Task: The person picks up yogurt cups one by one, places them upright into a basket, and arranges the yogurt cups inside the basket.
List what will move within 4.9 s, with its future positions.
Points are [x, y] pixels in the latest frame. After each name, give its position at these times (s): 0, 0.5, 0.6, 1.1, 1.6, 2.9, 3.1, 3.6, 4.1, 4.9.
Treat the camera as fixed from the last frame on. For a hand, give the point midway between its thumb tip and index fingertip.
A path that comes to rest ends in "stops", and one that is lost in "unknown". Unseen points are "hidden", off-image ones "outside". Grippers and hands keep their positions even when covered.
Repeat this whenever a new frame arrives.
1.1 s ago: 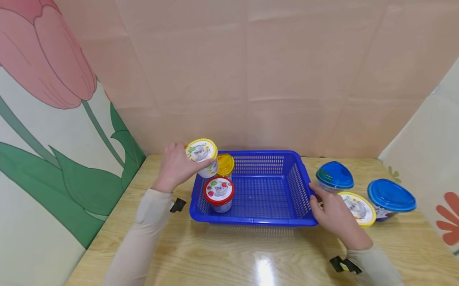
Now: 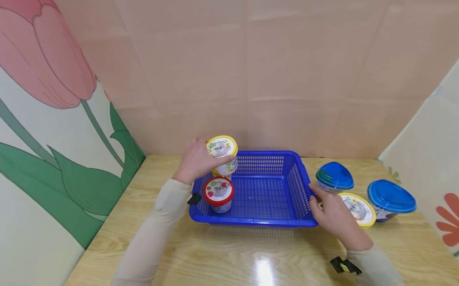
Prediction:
white yogurt cup with round yellow-rimmed lid: [223, 154] [235, 153] [237, 154] [246, 156] [249, 159] [250, 169] [250, 170] [247, 174] stops
left hand: [230, 152] [241, 153] [243, 153] [253, 155] [258, 156] [261, 165] [260, 166] [259, 169] stops

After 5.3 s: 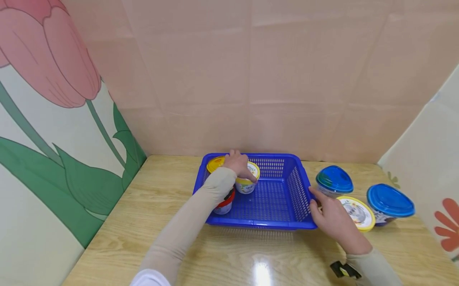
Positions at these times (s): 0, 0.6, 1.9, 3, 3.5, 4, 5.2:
white yogurt cup with round yellow-rimmed lid: [356, 215] [356, 215] [356, 215] [356, 215] [356, 215] [347, 216] [341, 215]
left hand: [261, 173] [244, 153] [203, 181] [208, 185] stops
right hand: [319, 194] [318, 194] [318, 194] [321, 194] [348, 204] [363, 213] [358, 219]

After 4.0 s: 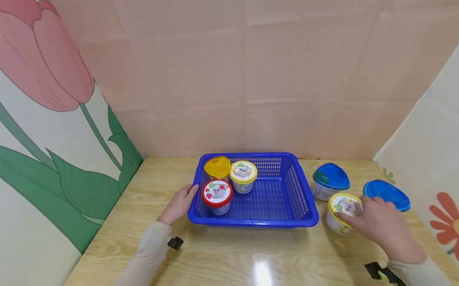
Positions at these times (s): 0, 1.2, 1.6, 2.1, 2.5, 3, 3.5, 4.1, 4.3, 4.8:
white yogurt cup with round yellow-rimmed lid: [344, 213] [339, 212] [338, 212] [340, 210] [341, 208] [344, 202] [345, 193] [337, 183] [334, 181] [322, 178]
right hand: [360, 210] [355, 216] [357, 215] [359, 213] [360, 212] [362, 205] [363, 195] [354, 185] [352, 182] [335, 182]

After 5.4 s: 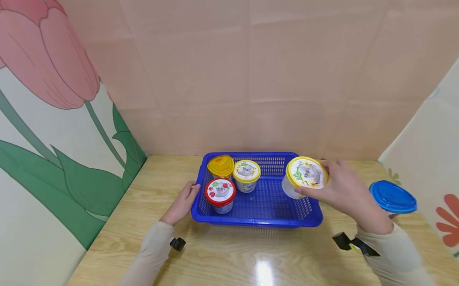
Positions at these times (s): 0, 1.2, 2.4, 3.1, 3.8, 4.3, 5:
white yogurt cup with round yellow-rimmed lid: [304, 177] [262, 191] [251, 197] stops
right hand: [316, 179] [275, 189] [262, 194] [261, 198] [262, 199] [261, 198] [264, 202]

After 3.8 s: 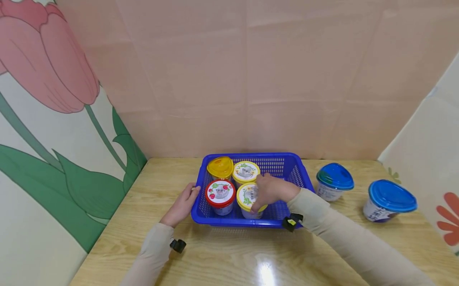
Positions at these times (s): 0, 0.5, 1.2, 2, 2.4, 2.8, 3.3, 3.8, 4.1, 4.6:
right hand: [262, 199] [261, 199] [264, 203] [265, 201] [269, 192] [280, 180] [305, 169] [333, 171] [343, 175] [349, 179]

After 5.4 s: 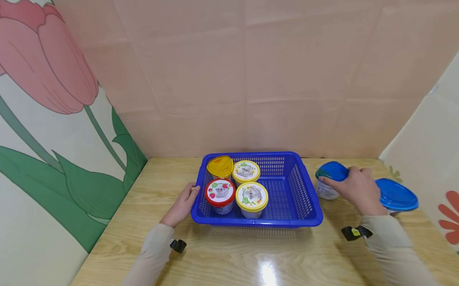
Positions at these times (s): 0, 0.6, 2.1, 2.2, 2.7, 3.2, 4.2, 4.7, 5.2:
yogurt cup with triangular blue lid and green spoon: [331, 180] [330, 181] [330, 178] [330, 178] [329, 176] [329, 174] [328, 171] [327, 169] [326, 167]
right hand: [346, 177] [345, 178] [346, 176] [346, 176] [346, 173] [348, 168] [345, 166] [345, 165] [345, 162]

